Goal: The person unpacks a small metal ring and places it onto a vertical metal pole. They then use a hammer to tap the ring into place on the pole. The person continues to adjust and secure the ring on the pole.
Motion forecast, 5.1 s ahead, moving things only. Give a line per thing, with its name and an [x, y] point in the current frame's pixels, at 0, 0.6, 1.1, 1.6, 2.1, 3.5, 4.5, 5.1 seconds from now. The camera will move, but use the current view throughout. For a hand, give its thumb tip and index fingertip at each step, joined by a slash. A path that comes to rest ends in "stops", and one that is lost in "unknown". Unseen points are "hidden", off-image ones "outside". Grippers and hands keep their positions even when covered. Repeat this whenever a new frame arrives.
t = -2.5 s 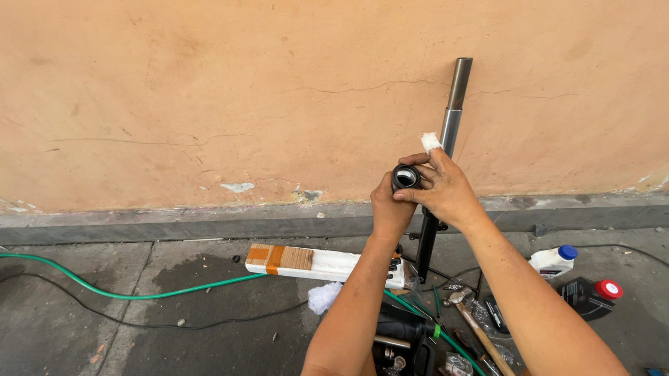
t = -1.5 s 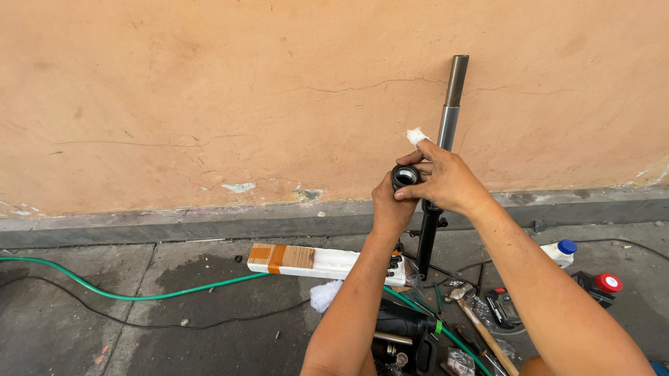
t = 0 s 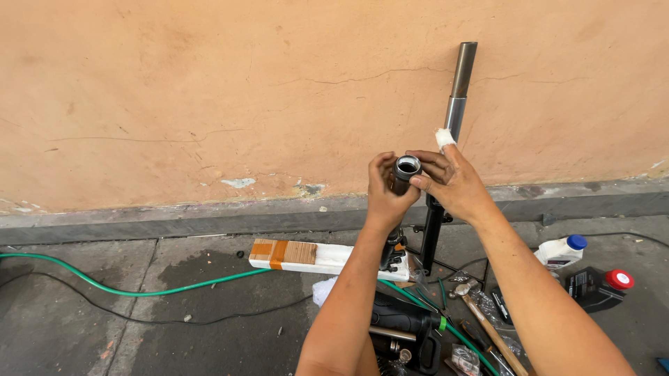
small black seal ring: [408, 169] [406, 170] [407, 175] [399, 215] [391, 239] [386, 232] [515, 342] outside
chrome and black fork tube with open top: [399, 198] [396, 207] [397, 210] [400, 210] [397, 219] [397, 200] [563, 329] [567, 367]
left hand: [418, 184]/[389, 153] [402, 180]/[394, 159] [404, 181]/[398, 161] [399, 218]/[395, 200] [389, 247]/[386, 228] [389, 233]/[376, 224] [543, 363]/[522, 312] outside/[503, 359]
right hand: [410, 179]/[431, 158] [407, 182]/[427, 157] [416, 185]/[434, 168] [406, 219]/[419, 186] [396, 244]/[402, 224] [380, 192]/[399, 178] [572, 289]/[597, 320] [600, 341]/[611, 370]

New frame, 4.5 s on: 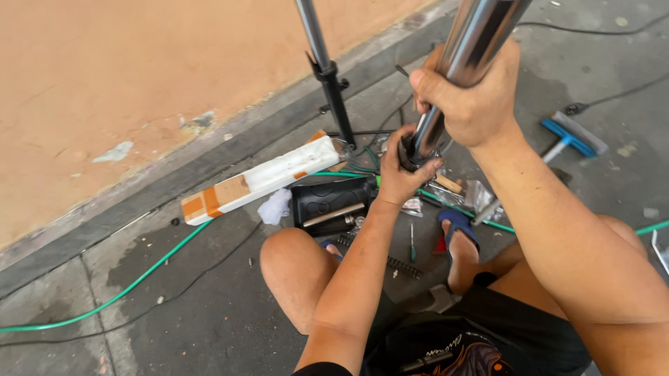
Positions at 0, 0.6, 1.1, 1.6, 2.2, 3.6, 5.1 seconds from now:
small black seal ring: [416, 158] [427, 197] [437, 184] [423, 196] [421, 200] [418, 201] [415, 214]
chrome and black fork tube with open top: [435, 120] [455, 154] [458, 150] [445, 154] [443, 159] [442, 164] [431, 178]
left hand: [439, 162]/[414, 130] [448, 208]/[421, 179] [462, 184]/[446, 158] [443, 200]/[426, 179] [430, 207]/[412, 180] [411, 201]/[406, 187] [417, 224]/[403, 205]
right hand: [410, 68]/[438, 87] [455, 110]/[468, 130] [445, 100]/[458, 113] [436, 104]/[457, 112] [445, 115]/[457, 126] [440, 109]/[479, 79] [422, 132]/[496, 62]

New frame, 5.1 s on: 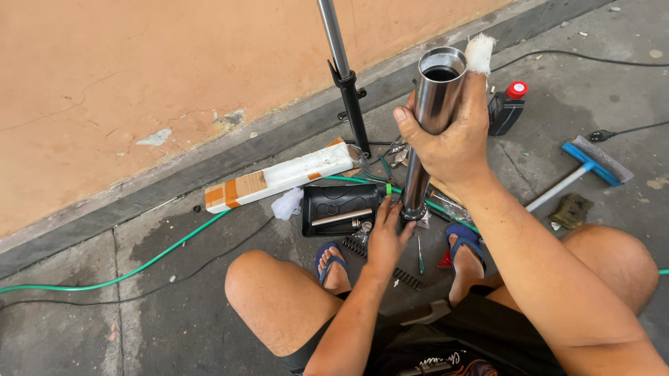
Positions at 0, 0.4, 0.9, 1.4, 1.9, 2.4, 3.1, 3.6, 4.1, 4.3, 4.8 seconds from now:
small black seal ring: [412, 214] [413, 214] hidden hidden hidden hidden [409, 200] [407, 207] hidden hidden hidden
chrome and black fork tube with open top: [420, 169] [421, 173] [424, 154] [421, 164] [419, 171] [420, 175] [404, 175] [387, 186] [397, 162] [401, 152] [412, 151]
orange and black screwdriver: hidden hidden hidden hidden hidden hidden hidden [435, 209] [428, 171] [445, 143] [463, 111]
left hand: [413, 223]/[401, 204] [406, 222]/[397, 211] [426, 200]/[424, 178] [427, 204]/[420, 193] [426, 204]/[419, 193] [427, 203]/[421, 182] [429, 202]/[402, 183] [427, 208]/[403, 191] [428, 187]/[400, 168] [426, 169]/[410, 166] [439, 157]/[422, 144]
right hand: [399, 110]/[463, 46] [399, 115]/[437, 88] [400, 105]/[429, 61] [398, 126]/[417, 93] [399, 133]/[422, 106] [402, 134]/[417, 78] [434, 164]/[427, 163] [428, 202]/[427, 192] [433, 185]/[435, 176] [453, 160]/[458, 149] [455, 132]/[476, 121]

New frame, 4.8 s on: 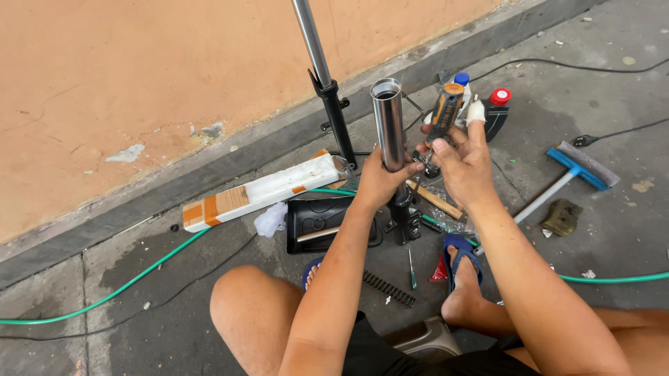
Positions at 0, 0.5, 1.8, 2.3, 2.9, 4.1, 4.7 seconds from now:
chrome and black fork tube with open top: [394, 162] [395, 164] [398, 164] [407, 167] [411, 167] [376, 176] [382, 175]
orange and black screwdriver: [442, 120] [429, 130] [421, 135] [431, 135] [435, 133] [393, 155] [400, 148]
ball-peen hammer with wooden handle: [430, 196] [430, 196] [430, 196] [430, 196] [430, 196] [419, 199] [420, 181]
left hand: [422, 167]/[404, 154] [421, 170]/[411, 154] [424, 169]/[404, 158] [432, 178]/[413, 167] [432, 178]/[417, 167] [417, 183]/[402, 180] [408, 183]/[400, 182]
right hand: [436, 142]/[456, 130] [424, 149]/[439, 130] [428, 155]/[433, 129] [433, 161]/[441, 126] [437, 163]/[462, 118] [442, 218]/[448, 211] [427, 196]/[433, 177]

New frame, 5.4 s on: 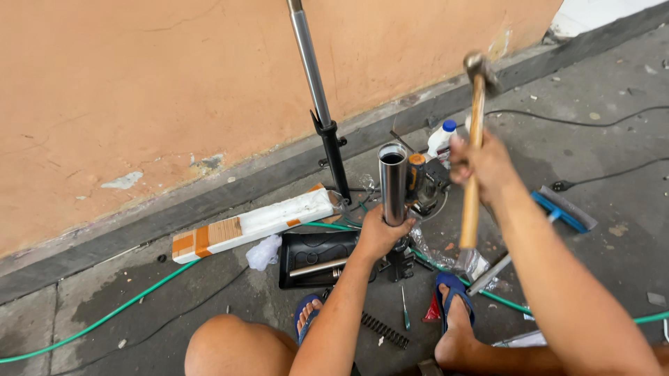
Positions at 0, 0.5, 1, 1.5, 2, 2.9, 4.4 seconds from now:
orange and black screwdriver: [414, 180] [424, 187] [426, 185] [425, 181] [424, 175] [426, 191] [429, 191]
ball-peen hammer with wooden handle: [475, 146] [473, 162] [478, 154] [490, 153] [539, 159] [510, 184] [514, 212]
left hand: [414, 222]/[404, 217] [420, 229]/[408, 221] [435, 202]/[411, 189] [435, 195]/[414, 167] [431, 184]/[413, 166] [434, 197]/[414, 181] [438, 200]/[422, 173]
right hand: [452, 134]/[462, 136] [428, 181]/[458, 149] [429, 182]/[464, 151] [441, 164]/[480, 139] [527, 158]/[559, 165] [509, 181]/[551, 165] [469, 198]/[525, 147]

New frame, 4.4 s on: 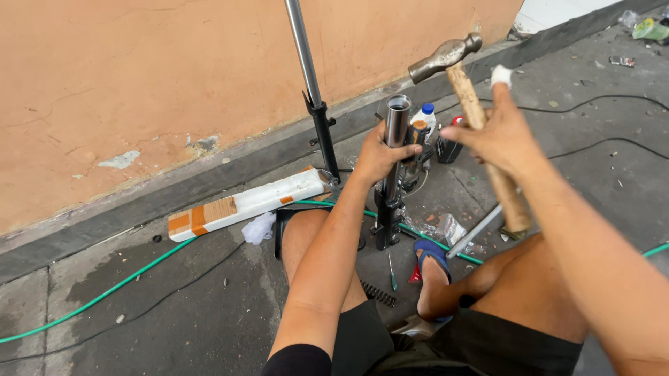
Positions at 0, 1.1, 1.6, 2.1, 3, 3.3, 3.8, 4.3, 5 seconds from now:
chrome and black fork tube with open top: [391, 172] [383, 168] [382, 169] [379, 169] [377, 170] [374, 171] [372, 176] [375, 179] [376, 180]
orange and black screwdriver: [414, 145] [439, 131] [424, 134] [414, 137] [404, 137] [399, 137] [392, 141] [395, 145] [396, 145]
ball-peen hammer with wooden handle: [479, 125] [470, 117] [452, 119] [438, 126] [426, 123] [452, 97] [466, 104] [471, 105] [474, 101]
left hand: [422, 151]/[407, 131] [408, 133]/[389, 132] [409, 135]/[389, 139] [405, 134]/[388, 138] [410, 150]/[388, 130] [402, 150]/[382, 130] [398, 152]/[378, 134] [401, 154]/[382, 139] [403, 157]/[384, 138]
right hand: [447, 134]/[488, 93] [440, 124]/[488, 102] [425, 130]/[468, 107] [413, 132]/[451, 111] [402, 135]/[429, 107] [446, 103]/[463, 89] [469, 119]/[490, 104] [472, 123]/[497, 105] [477, 119]/[502, 104]

